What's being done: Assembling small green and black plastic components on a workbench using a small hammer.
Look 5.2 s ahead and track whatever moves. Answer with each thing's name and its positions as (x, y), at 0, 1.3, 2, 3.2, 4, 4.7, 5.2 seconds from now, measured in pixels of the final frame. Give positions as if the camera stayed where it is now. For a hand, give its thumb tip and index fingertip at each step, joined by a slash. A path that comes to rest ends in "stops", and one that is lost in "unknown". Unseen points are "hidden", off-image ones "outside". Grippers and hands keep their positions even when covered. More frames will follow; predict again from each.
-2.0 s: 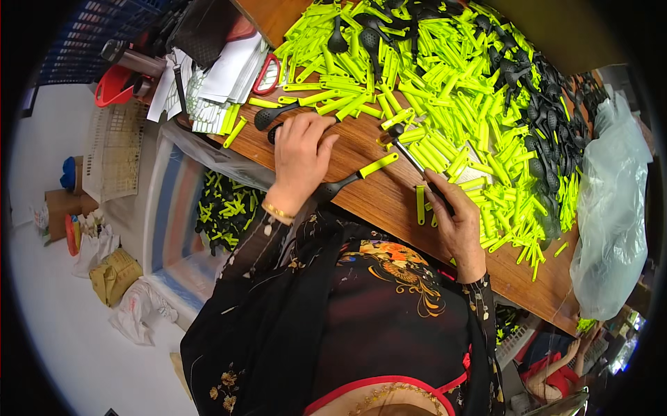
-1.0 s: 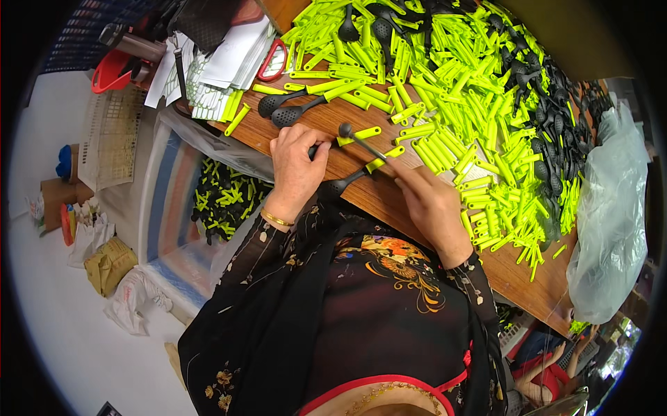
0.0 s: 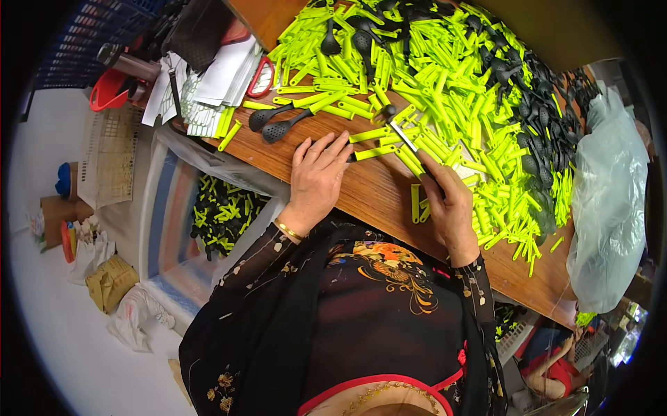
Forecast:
small hammer: (410, 145) (396, 144) (348, 115) (378, 125) (367, 127) (381, 128) (358, 122)
black slotted spoon with green handle: (350, 139) (341, 150) stops
black slotted spoon with green handle: (306, 113) (301, 120) (298, 127) (301, 124) (303, 133) (285, 148) (285, 148)
black slotted spoon with green handle: (290, 106) (290, 106) (290, 106) (290, 106) (290, 106) (281, 95) (275, 128)
left hand: (345, 165)/(350, 147) (296, 127)/(299, 119) (298, 130)/(294, 128) (309, 129)/(309, 116) (316, 136)/(315, 127) (272, 103)/(271, 92) (259, 145)/(266, 126)
right hand: (424, 178)/(421, 153) (414, 178)/(411, 153) (371, 145)/(361, 119) (395, 157)/(391, 130) (392, 154)/(382, 130) (402, 159)/(394, 133) (386, 154)/(374, 127)

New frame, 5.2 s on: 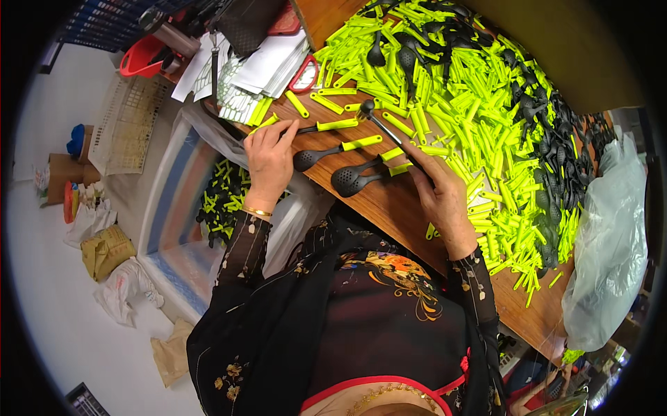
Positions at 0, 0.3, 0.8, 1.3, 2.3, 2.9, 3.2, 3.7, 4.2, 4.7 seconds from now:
small hammer: (392, 136) (370, 137) (381, 123) (403, 112) (447, 134) stops
black slotted spoon with green handle: (376, 161) (376, 161) (376, 161) (376, 161) (387, 163) (425, 195) (432, 178) (438, 187) (434, 190) (384, 179)
black slotted spoon with green handle: (384, 175) (384, 175) (384, 175) (384, 175) (385, 174) (418, 205) (425, 189) (433, 197) (428, 199) (380, 190)
black slotted spoon with green handle: (338, 150) (338, 150) (338, 150) (338, 150) (382, 163) (460, 192) (462, 182) (480, 195) (474, 196) (423, 180)
black slotted spoon with green handle: (314, 128) (321, 133) (334, 129) (333, 128) (366, 150) (411, 155) (411, 147) (427, 159) (424, 161) (376, 154)
left hand: (290, 143)/(300, 125) (314, 142)/(315, 125) (332, 137)/(329, 131) (332, 136)/(329, 127) (355, 171)/(356, 132) (373, 176)/(409, 135) (377, 170)/(407, 129) (393, 173)/(426, 141) (391, 172)/(423, 142) (351, 165)/(373, 138)
right hand: (413, 170)/(407, 143) (395, 167)/(384, 142) (398, 159)/(389, 136) (417, 149)/(413, 122) (461, 165)/(465, 142) (473, 174)/(461, 131) (491, 178)/(471, 161) (440, 189)/(437, 175) (421, 205)/(420, 178) (402, 199)/(394, 172)

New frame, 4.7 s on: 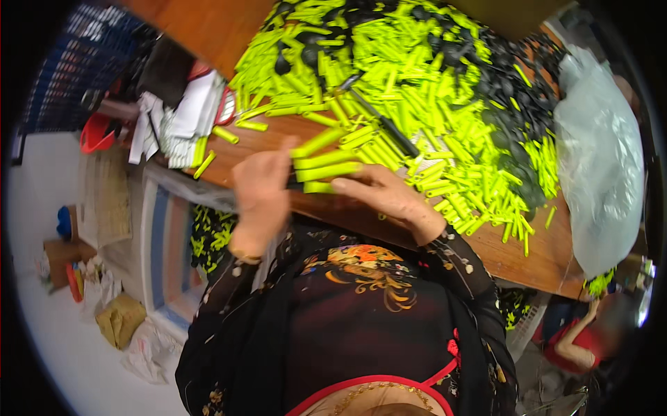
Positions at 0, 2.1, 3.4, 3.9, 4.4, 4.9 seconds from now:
black slotted spoon head: hidden hidden hidden (499, 160) (433, 139) (425, 154)
left hand: (282, 173)/(290, 141) (134, 27)/(145, 13) (453, 272)/(474, 253) outside/(469, 398) (437, 110)/(441, 110) (439, 140)/(441, 123)
right hand: (332, 188)/(324, 165) (403, 213)/(407, 197) (486, 176)/(493, 165) (509, 154)/(515, 148) (448, 165)/(450, 151) (488, 153)/(484, 148)

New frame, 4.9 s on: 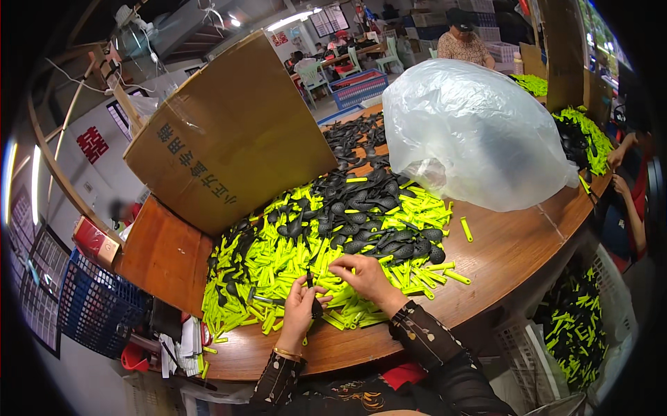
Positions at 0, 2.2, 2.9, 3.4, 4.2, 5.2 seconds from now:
black slotted spoon head: (315, 302) (334, 327) (312, 345) (302, 340) (289, 340) (305, 370)
green plastic handle: hidden (350, 297) (329, 301) (319, 325) (297, 325) hidden
green plastic handle: hidden hidden hidden hidden (325, 315) (310, 329)
left hand: (312, 287)/(312, 275) (343, 322)/(351, 311) (324, 317)/(334, 318) (310, 336)/(316, 337) (298, 338)/(294, 333) (318, 344)/(329, 341)
right hand: (334, 267)/(334, 266) (339, 311)/(346, 287) (361, 311)/(362, 295) (373, 311)/(364, 307) (338, 320)/(338, 314) (320, 332)/(313, 308)

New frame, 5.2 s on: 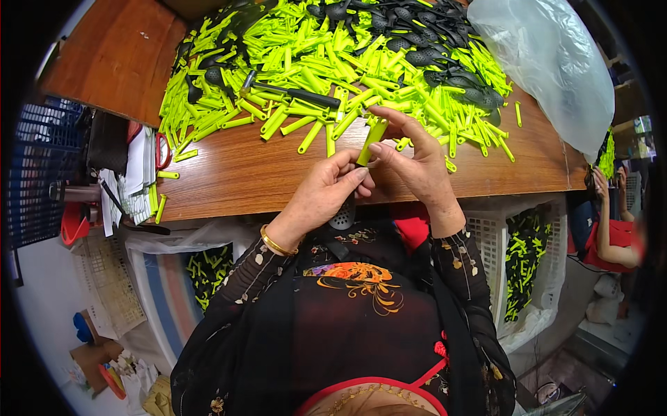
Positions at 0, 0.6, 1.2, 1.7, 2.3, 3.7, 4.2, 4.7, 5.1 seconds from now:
black slotted spoon head: (345, 206) (356, 164) (190, 190) (182, 179) stops
green plastic handle: (372, 142) (378, 136) (234, 157) (218, 171) stops
black slotted spoon head: hidden hidden hidden hidden (392, 69) (333, 80) (348, 82) (390, 81) (390, 83)
left hand: (365, 168)/(375, 165) (365, 152)/(367, 149) (243, 144)/(245, 124) (383, 123)/(398, 127) (370, 75)/(373, 67) (319, 52)/(329, 48) (351, 63)/(356, 55) (379, 86)/(386, 76) (380, 87)/(388, 80)
right hand: (373, 150)/(373, 113) (375, 136)/(369, 125) (446, 83)/(438, 69) (418, 97)/(420, 88) (421, 76)/(415, 64) (366, 160)/(351, 149) (384, 79)/(388, 71) (389, 53)/(390, 36) (394, 57)/(392, 41)

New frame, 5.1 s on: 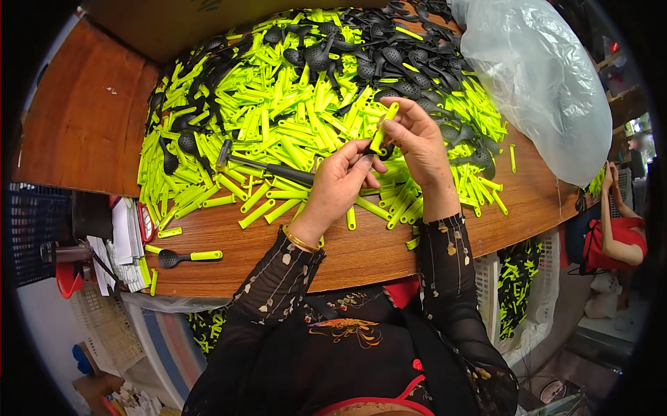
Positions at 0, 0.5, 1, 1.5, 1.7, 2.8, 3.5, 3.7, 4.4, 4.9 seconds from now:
black slotted spoon head: (379, 150) (380, 150) (380, 150) (371, 155) (371, 159) (317, 159) (312, 157) (301, 147) (301, 147) (321, 162)
green plastic handle: (384, 127) (382, 128) (384, 127) (378, 127) (379, 125) (345, 170) hidden hidden hidden hidden
left hand: (369, 157)/(377, 145) (367, 154)/(376, 143) (374, 157)/(378, 148) (369, 150)/(368, 146) (367, 148)/(372, 148) (310, 118)/(314, 109) (304, 115)/(307, 105) (283, 110)/(285, 100) (279, 111)/(281, 101) (318, 120)/(323, 113)
right hand: (384, 122)/(382, 99) (383, 124)/(380, 98) (381, 125)/(380, 101) (368, 135)/(366, 123) (372, 132)/(370, 123) (362, 161)/(361, 155) (364, 199)/(361, 195) (352, 181)/(345, 174) (351, 198)/(343, 195) (347, 182)/(346, 176)

